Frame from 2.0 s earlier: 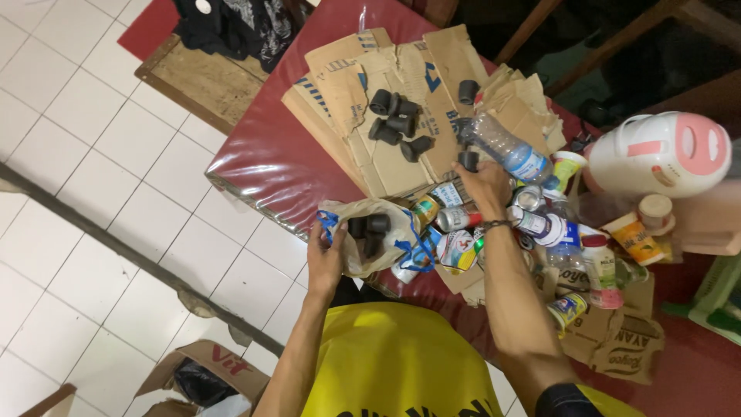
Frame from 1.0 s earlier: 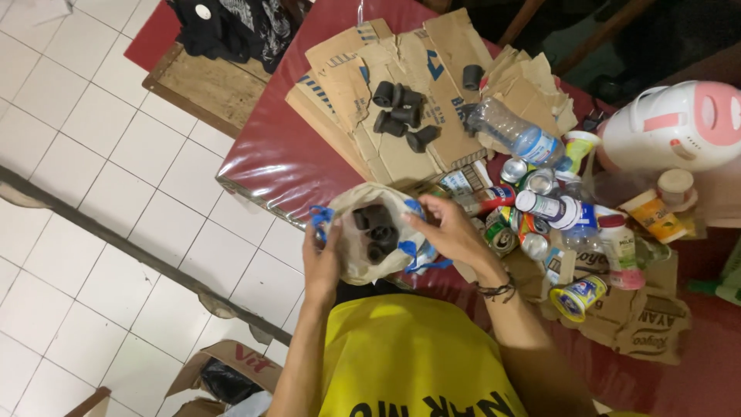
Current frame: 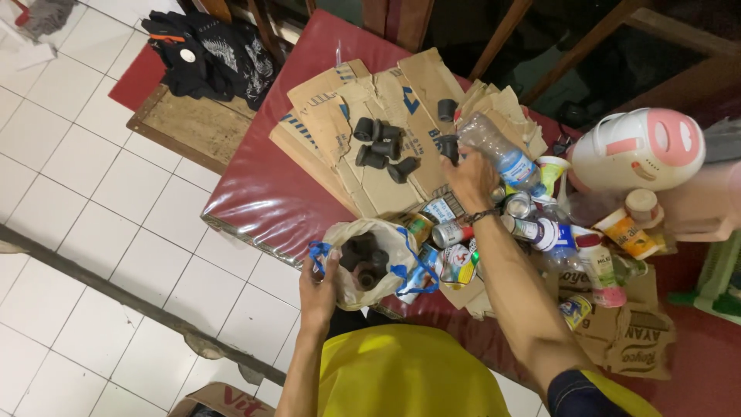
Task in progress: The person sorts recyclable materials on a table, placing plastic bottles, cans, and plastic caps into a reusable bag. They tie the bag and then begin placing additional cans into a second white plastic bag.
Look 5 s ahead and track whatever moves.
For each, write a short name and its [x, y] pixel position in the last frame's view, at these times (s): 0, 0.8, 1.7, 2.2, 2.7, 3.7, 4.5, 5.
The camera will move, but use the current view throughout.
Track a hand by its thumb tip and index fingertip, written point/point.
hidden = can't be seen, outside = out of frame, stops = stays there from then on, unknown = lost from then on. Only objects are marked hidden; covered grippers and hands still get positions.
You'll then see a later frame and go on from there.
black plastic cap: [448, 147] [368, 266] hidden hidden hidden hidden hidden hidden
black plastic cap: [386, 148] [386, 148] [386, 148] [386, 148] [386, 148] [386, 148] [393, 146] [444, 224]
right hand: [441, 160]/[458, 154] [382, 274]/[394, 259] [434, 141]/[442, 137] [419, 177]/[422, 179] [404, 178]/[419, 167] [379, 242]/[384, 206] [394, 148]/[405, 144] [451, 229]/[457, 210]

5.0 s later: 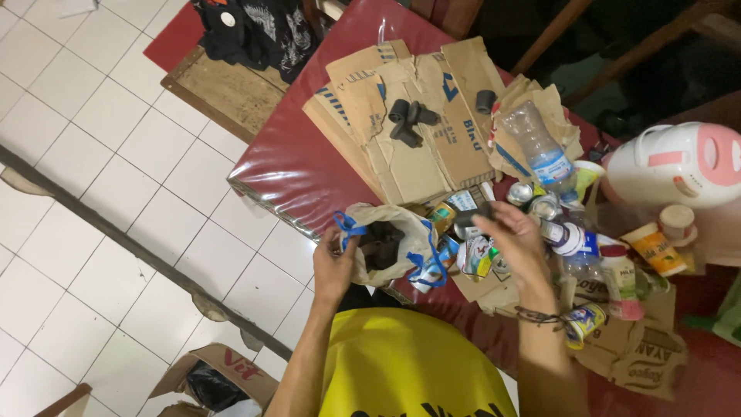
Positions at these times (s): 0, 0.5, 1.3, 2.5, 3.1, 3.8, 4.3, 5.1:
translucent bag with blue drawstrings: [386, 244] [382, 244] [385, 242] [384, 240] [386, 238] [392, 234] stops
black plastic cap: [405, 134] [405, 134] [405, 134] [399, 131] [387, 232] hidden hidden hidden
black plastic cap: [401, 111] [401, 111] [401, 111] [401, 111] [401, 111] [400, 104] [415, 172] hidden
left hand: [357, 236]/[354, 230] [354, 233]/[352, 227] [354, 234]/[350, 226] [350, 241]/[346, 223] [365, 224]/[362, 221] [365, 230]/[358, 217] [365, 228]/[367, 219] [370, 231]/[364, 224]
right hand: [476, 222]/[484, 204] [418, 230]/[425, 210] [427, 115]/[438, 107] [399, 144]/[407, 127] [380, 243]/[387, 232] [396, 120]/[409, 89] [413, 177]/[405, 165] [462, 117]/[470, 82]

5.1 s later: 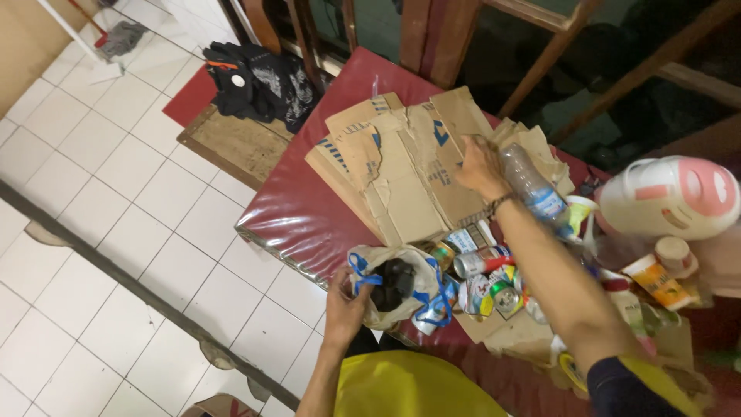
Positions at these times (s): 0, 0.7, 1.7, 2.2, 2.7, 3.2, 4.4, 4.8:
translucent bag with blue drawstrings: [395, 284] [392, 285] [382, 295] [365, 307] [370, 301] [375, 277] [394, 290] [376, 289]
left hand: [372, 280]/[366, 273] [370, 277]/[365, 269] [319, 278]/[336, 283] [278, 311]/[295, 281] [361, 356]/[349, 309] [367, 306]/[361, 281] [336, 283]/[350, 292] [314, 281]/[333, 289]
right hand: [460, 167]/[465, 135] [416, 263]/[414, 234] [469, 269]/[461, 297] [474, 297]/[457, 299] [390, 340]/[381, 305] [350, 339]/[347, 329] [486, 281]/[493, 247] [464, 283]/[474, 280]

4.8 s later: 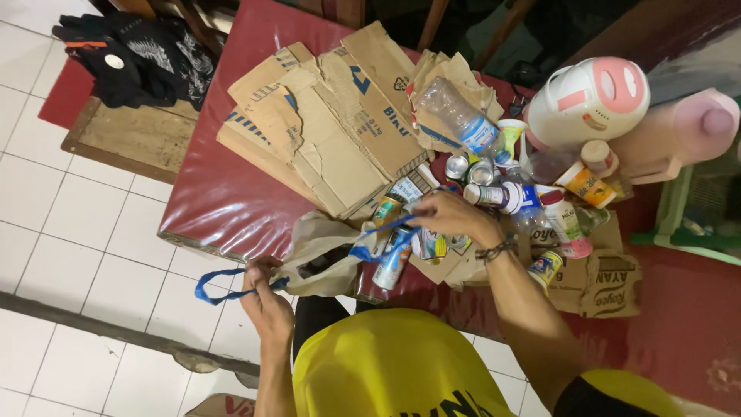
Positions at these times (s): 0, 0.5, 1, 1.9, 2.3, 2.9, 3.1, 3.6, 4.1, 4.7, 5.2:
translucent bag with blue drawstrings: [324, 256] [320, 254] [324, 253] [333, 250] [328, 255] [327, 252] [336, 248] [335, 245] [322, 233] [325, 254] [306, 243]
clear plastic bottle with blue label: [464, 120] [459, 110] [503, 78] [480, 162] [486, 158] stops
left hand: [252, 267]/[277, 269] [249, 262]/[273, 263] [253, 267]/[275, 269] [267, 257]/[286, 258] [260, 261]/[282, 263] [265, 236]/[270, 249] [364, 258]/[278, 195] [327, 233]/[326, 198] [321, 214]/[325, 224] [302, 228]/[310, 231] [347, 275]/[321, 249]
right hand: [411, 227]/[422, 221] [437, 152]/[455, 138] [488, 112]/[524, 77] [487, 180]/[492, 140] [412, 239]/[417, 211] [395, 203]/[398, 192] [387, 231]/[384, 217] [330, 201]/[328, 190] [349, 248]/[336, 236] [339, 249]/[334, 242] [339, 234]/[319, 237]

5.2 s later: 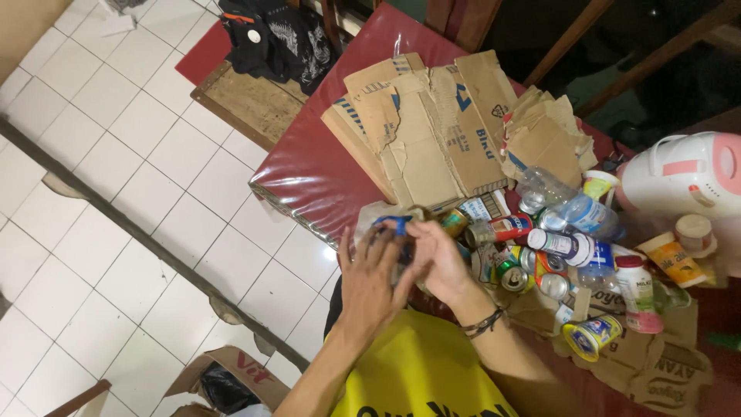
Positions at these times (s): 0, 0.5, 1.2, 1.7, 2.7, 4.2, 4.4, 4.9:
translucent bag with blue drawstrings: [382, 227] [391, 234] [392, 242] [394, 239] [361, 208] stops
left hand: [415, 265]/[398, 234] [399, 232]/[394, 225] [382, 178]/[391, 200] [380, 181]/[371, 201] [351, 195]/[351, 205] [368, 217]/[363, 221] [365, 219]/[374, 222] [362, 230]/[366, 235]
right hand: [412, 229]/[391, 227] [414, 235]/[397, 229] [417, 231]/[421, 257] [428, 250]/[428, 268] [360, 228]/[361, 229] [382, 221]/[375, 233] [381, 224]/[375, 230] [369, 235]/[368, 244]

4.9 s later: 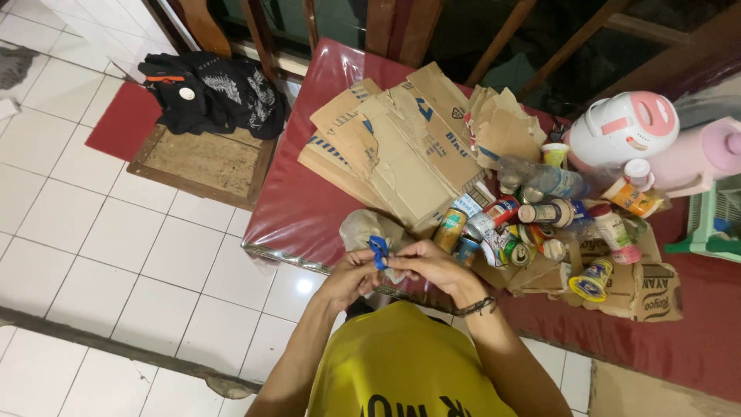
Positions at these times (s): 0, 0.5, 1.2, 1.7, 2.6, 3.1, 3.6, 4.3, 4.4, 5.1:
translucent bag with blue drawstrings: [373, 240] [380, 241] [383, 247] [383, 248] [380, 247] [385, 248] [369, 274] [264, 373] [246, 397] outside
left hand: [383, 260]/[387, 263] [365, 245]/[368, 251] [365, 253]/[359, 233] [366, 246]/[361, 230] [391, 266]/[368, 230] [389, 265]/[381, 242] [370, 283]/[360, 264] [261, 381]/[220, 378] [220, 415]/outside outside
right hand: [391, 263]/[390, 271] [404, 248]/[405, 244] [498, 242]/[489, 241] [513, 245]/[501, 252] [405, 261]/[406, 254] [425, 255]/[417, 265] [427, 285]/[426, 291] [285, 336]/[289, 340] [259, 359]/[258, 359] outside

